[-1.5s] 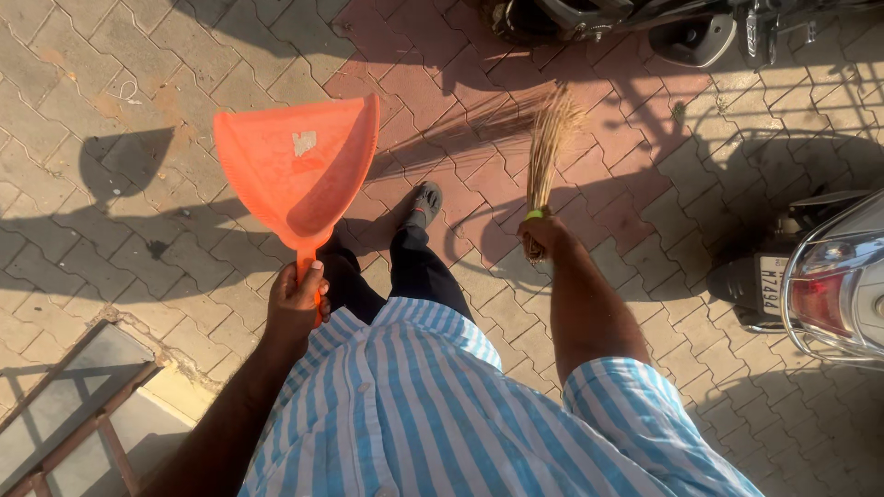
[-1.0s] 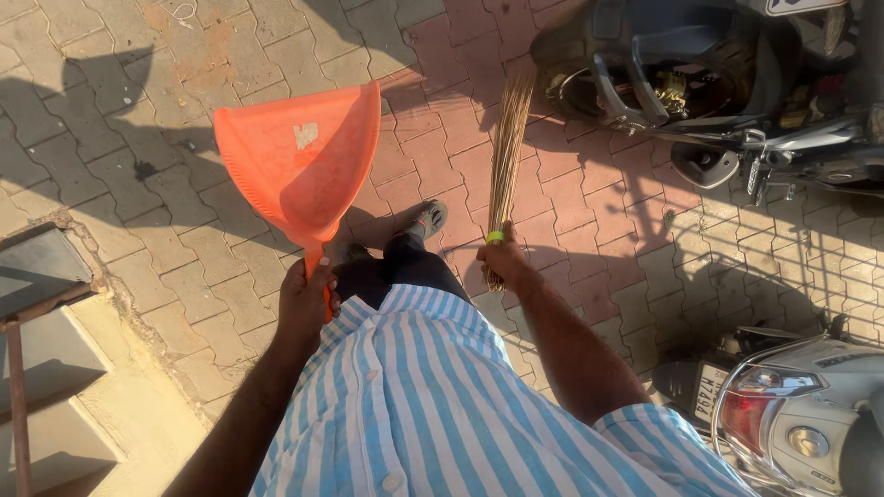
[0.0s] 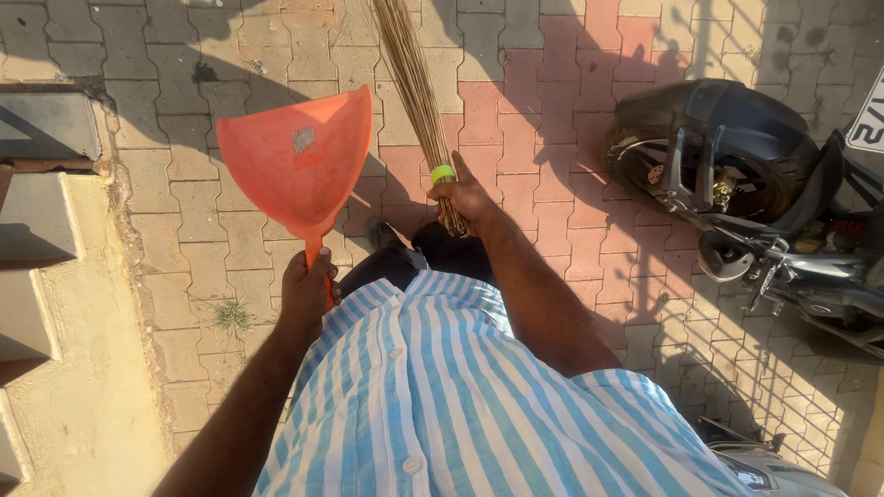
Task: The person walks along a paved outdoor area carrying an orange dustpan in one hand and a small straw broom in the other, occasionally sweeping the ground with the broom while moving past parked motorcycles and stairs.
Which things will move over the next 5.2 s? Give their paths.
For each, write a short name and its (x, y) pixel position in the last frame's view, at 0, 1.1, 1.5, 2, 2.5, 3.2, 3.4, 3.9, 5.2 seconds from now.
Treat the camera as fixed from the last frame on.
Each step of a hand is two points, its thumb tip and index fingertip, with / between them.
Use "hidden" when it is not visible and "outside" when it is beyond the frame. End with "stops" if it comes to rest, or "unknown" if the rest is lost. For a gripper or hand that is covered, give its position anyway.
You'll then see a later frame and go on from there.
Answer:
orange plastic dustpan: (298, 168) (422, 33) (384, 71) (386, 187) (445, 247) (439, 136) (442, 143) (442, 158) (419, 148)
straw broom with green band: (425, 117) (572, 45) (574, 53) (436, 35) (487, 79) (479, 34) outside (514, 84) outside
left hand: (326, 249)/(328, 261) (462, 121)/(467, 139) (450, 142)/(456, 156) (471, 209)/(479, 214) (525, 238)/(534, 239) (525, 113)/(532, 114) (524, 117)/(533, 116) (524, 128)/(534, 125) (500, 117)/(513, 117)
right hand: (426, 192)/(455, 147) (555, 80)/(558, 60) (537, 92)/(543, 97) (525, 89)/(489, 55) (539, 53)/(532, 56) outside/(508, 1) outside (550, 19)/(524, 29) outside

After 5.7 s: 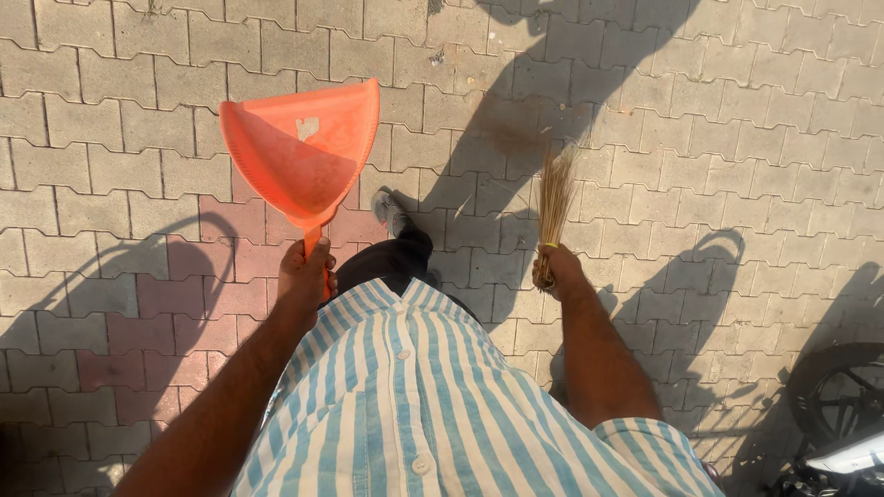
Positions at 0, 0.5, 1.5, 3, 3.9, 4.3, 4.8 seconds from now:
orange plastic dustpan: (304, 156) (275, 99) (245, 94) outside outside outside outside
straw broom with green band: (552, 214) (371, 188) (419, 127) (403, 15) outside outside outside
left hand: (326, 239)/(328, 251) (309, 189)/(315, 204) (297, 181)/(305, 197) (345, 49)/(353, 72) outside outside outside
right hand: (539, 243)/(539, 247) (400, 232)/(405, 207) (446, 170)/(460, 157) (432, 66)/(443, 51) (391, 3)/(403, 4) (539, 4)/(535, 19) outside

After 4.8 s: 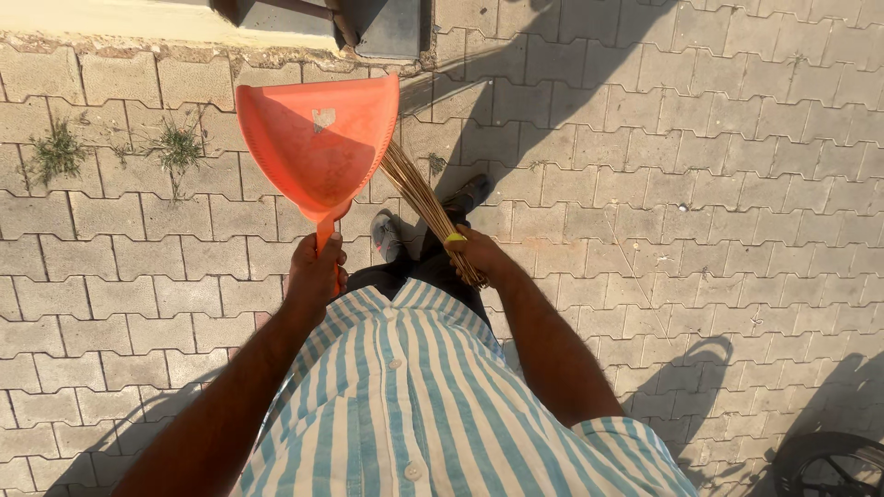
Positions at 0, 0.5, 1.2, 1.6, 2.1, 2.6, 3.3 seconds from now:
orange plastic dustpan: (320, 148) (378, 96) outside outside outside outside outside
straw broom with green band: (424, 202) (506, 103) (585, 47) (606, 36) outside outside (697, 170)
left hand: (336, 234)/(338, 246) (387, 185)/(389, 200) (440, 92)/(439, 111) (438, 7)/(434, 28) outside outside (576, 23)/(556, 36)
right hand: (450, 240)/(455, 225) (498, 163)/(497, 155) (556, 107)/(557, 106) (583, 63)/(582, 73) outside (609, 25)/(610, 36) (644, 170)/(662, 185)

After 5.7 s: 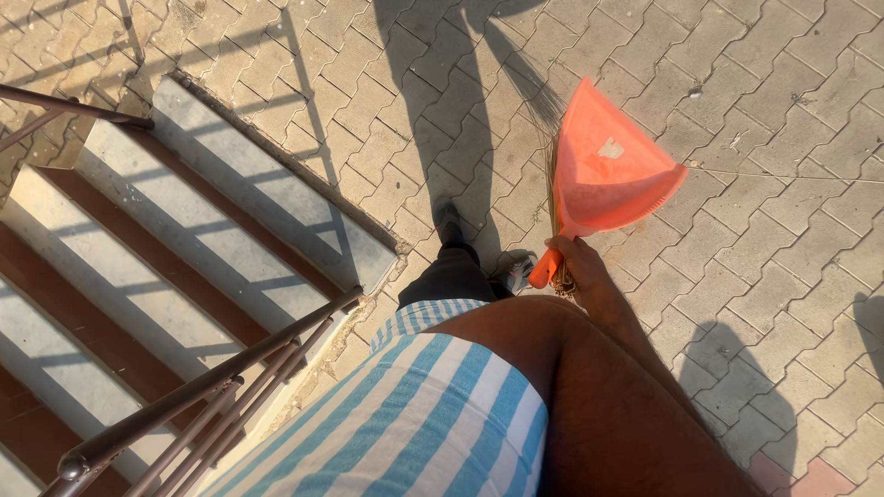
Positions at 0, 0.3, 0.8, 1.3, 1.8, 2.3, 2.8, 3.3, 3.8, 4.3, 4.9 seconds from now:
orange plastic dustpan: (605, 171) (626, 152) (671, 121) (561, 58) (565, 47) (615, 4) outside (781, 18) (842, 16) outside outside
straw broom with green band: (557, 207) (569, 191) (552, 223) (628, 282) (640, 88) (622, 280) (781, 68) (714, 196) (673, 245) (792, 106) (785, 68)
right hand: (552, 239)/(552, 242) (564, 231)/(563, 235) (565, 186)/(568, 180) (540, 273)/(573, 295) (569, 128)/(618, 136) (595, 239)/(593, 248) (681, 107)/(731, 119) (679, 148)/(677, 175) (637, 175)/(631, 221) (685, 73)/(724, 122) (735, 43)/(748, 96)

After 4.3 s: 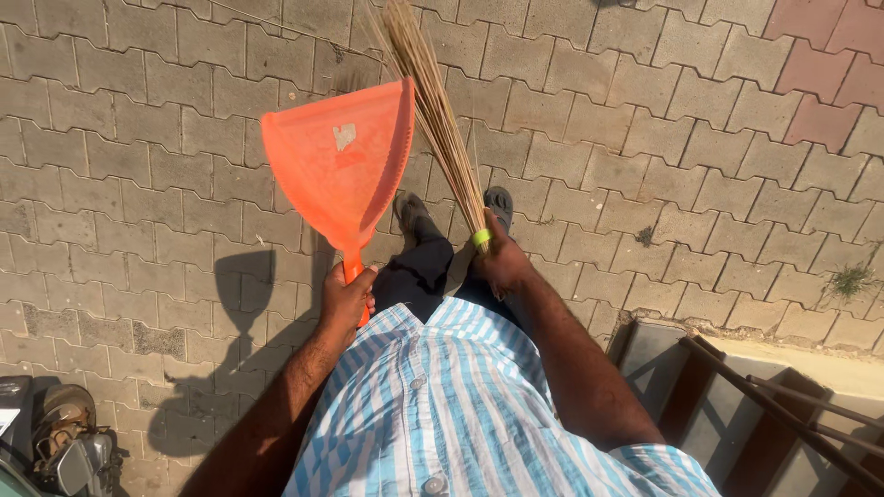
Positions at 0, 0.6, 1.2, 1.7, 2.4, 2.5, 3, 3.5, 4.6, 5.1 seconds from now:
orange plastic dustpan: (343, 166) (340, 175) (423, 134) (507, 56) (505, 12) (502, 15) outside outside outside outside
straw broom with green band: (449, 152) (419, 174) (570, 153) (726, 116) (741, 51) (762, 81) outside outside outside (599, 0)
left hand: (377, 265)/(369, 272) (370, 275)/(365, 276) (423, 240)/(411, 245) (499, 165)/(486, 172) (522, 121)/(507, 130) (522, 123)/(508, 131) (607, 35)/(561, 56) (628, 21)/(612, 39) (584, 49)/(548, 53) (581, 65)/(551, 61)
right hand: (473, 262)/(486, 199) (432, 237)/(444, 182) (542, 222)/(567, 187) (651, 174)/(682, 161) (700, 172)/(740, 129) (701, 152)/(742, 132) (589, 50)/(587, 38) outside outside outside

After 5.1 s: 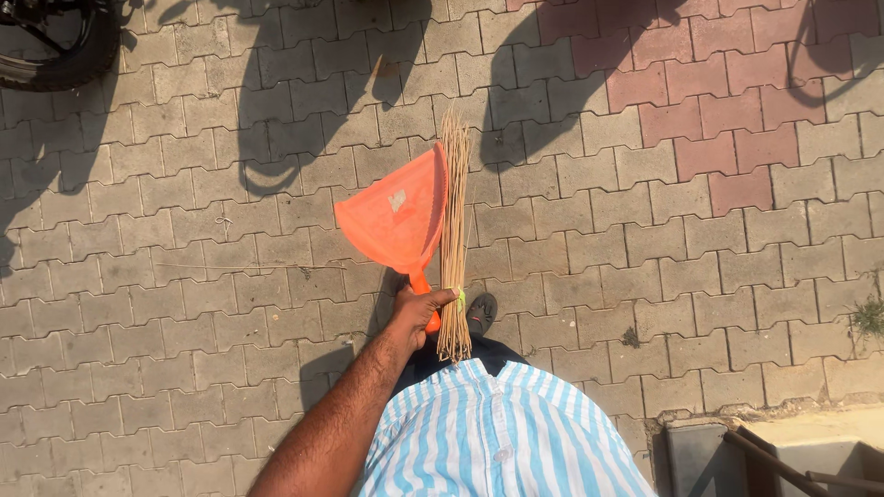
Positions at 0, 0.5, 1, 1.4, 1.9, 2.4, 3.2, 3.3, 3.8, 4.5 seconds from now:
orange plastic dustpan: (401, 218) (400, 217) (428, 196) (382, 225) (346, 186) (360, 167) (415, 111) (421, 97) (417, 108) (353, 81)
straw broom with green band: (454, 237) (456, 235) (492, 218) (617, 196) (435, 208) (468, 194) (503, 184) (522, 159) (600, 91) (587, 25)
left hand: (456, 289)/(439, 284) (464, 285)/(451, 282) (494, 264)/(484, 264) (413, 284)/(407, 298) (384, 245)/(375, 259) (399, 232)/(393, 242) (456, 174)/(448, 185) (461, 165)/(453, 176) (460, 174)/(452, 187) (412, 131)/(406, 146)
right hand: (563, 230)/(550, 209) (792, 205)/(740, 128) (496, 267)/(487, 284) (582, 275)/(621, 248) (470, 263)/(464, 213) (510, 242)/(506, 209) (568, 210)/(547, 183) (585, 196)/(571, 164) (600, 128)/(615, 114) (569, 60)/(582, 60)

